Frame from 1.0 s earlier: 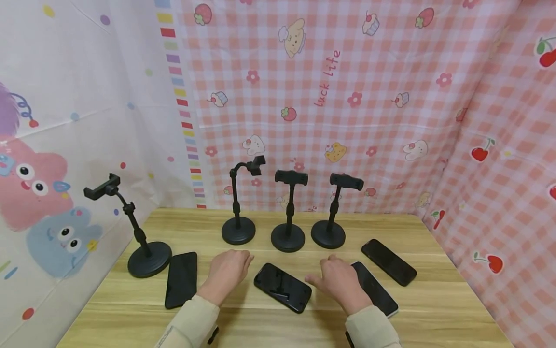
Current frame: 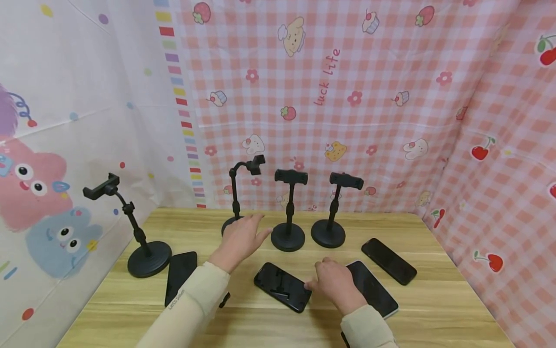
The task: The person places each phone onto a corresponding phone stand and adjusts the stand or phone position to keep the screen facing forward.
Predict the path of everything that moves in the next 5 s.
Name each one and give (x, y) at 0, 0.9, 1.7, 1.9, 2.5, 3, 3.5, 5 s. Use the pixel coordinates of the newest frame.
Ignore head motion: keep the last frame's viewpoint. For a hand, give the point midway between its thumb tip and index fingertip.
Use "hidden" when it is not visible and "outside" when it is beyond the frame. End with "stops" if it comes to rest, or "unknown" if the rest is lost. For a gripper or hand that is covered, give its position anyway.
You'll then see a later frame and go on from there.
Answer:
left hand: (268, 220) (275, 181) (284, 171) (284, 172) (285, 175) (284, 176) (284, 181) (283, 182)
right hand: (309, 275) (309, 280) (309, 282) (309, 283) (306, 285) (297, 285) (291, 288) (290, 291)

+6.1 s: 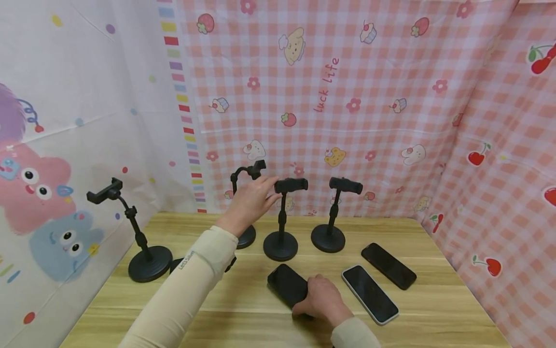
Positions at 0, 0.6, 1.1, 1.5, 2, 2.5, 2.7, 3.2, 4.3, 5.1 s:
black smartphone: (292, 289) (303, 258) (306, 243) (308, 232) (307, 220) (300, 205) (295, 201) (292, 193) (295, 184) (299, 183)
right hand: (299, 295) (307, 267) (310, 252) (311, 241) (307, 230) (296, 217) (292, 213) (287, 206) (291, 195) (297, 195)

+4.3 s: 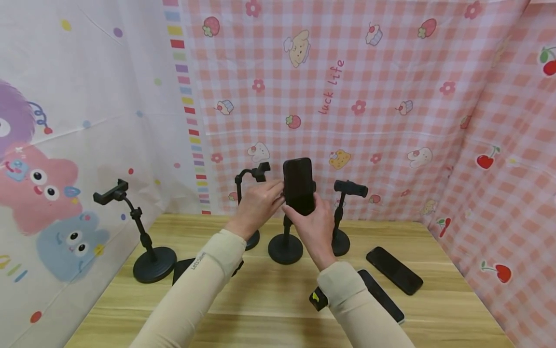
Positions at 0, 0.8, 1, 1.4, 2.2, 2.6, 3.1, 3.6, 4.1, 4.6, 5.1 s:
left hand: (284, 191) (286, 192) (284, 191) (287, 188) (283, 184) (283, 182) (280, 181) (281, 183) stops
right hand: (295, 198) (301, 197) (300, 197) (303, 195) (298, 180) (297, 181) stops

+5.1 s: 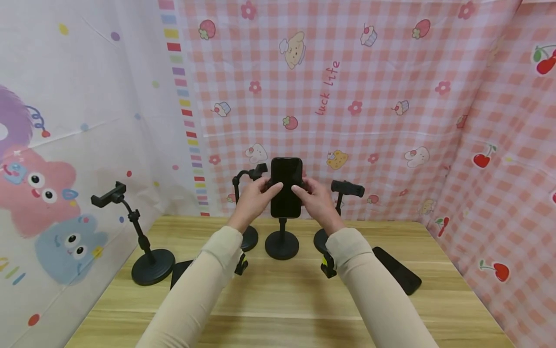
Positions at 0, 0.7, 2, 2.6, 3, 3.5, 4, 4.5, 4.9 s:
black round-base phone stand: (338, 208) (338, 208) (338, 208) (338, 208) (338, 208) (338, 208) (338, 208) (324, 216) (320, 218)
left hand: (279, 186) (279, 185) (266, 200) (253, 227) (250, 241) (242, 271) (238, 273) (242, 275) (244, 273)
right hand: (291, 183) (291, 182) (295, 182) (307, 198) (322, 209) (347, 214) (345, 185) (338, 188) (333, 187)

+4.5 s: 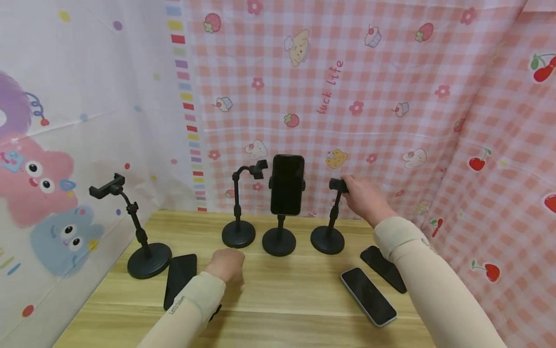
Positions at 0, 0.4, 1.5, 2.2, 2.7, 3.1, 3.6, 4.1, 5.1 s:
left hand: (240, 271) (242, 269) (245, 270) (246, 271) (249, 272) (252, 272) stops
right hand: (337, 187) (333, 186) (331, 191) (332, 192) (332, 192) (332, 191) (334, 189) (344, 191) (362, 220)

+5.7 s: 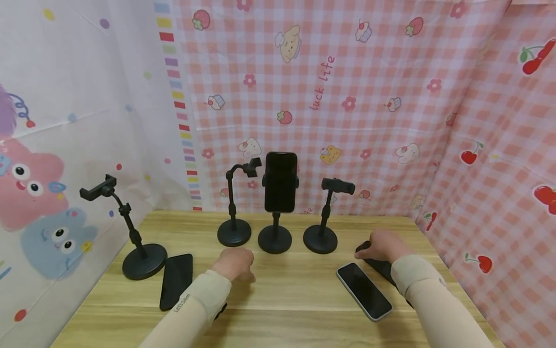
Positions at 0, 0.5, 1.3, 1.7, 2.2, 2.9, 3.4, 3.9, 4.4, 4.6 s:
left hand: (250, 270) (250, 270) (256, 271) (259, 272) (257, 273) (256, 273) (258, 272) stops
right hand: (360, 251) (357, 260) (358, 279) (355, 281) (355, 287) (359, 292) stops

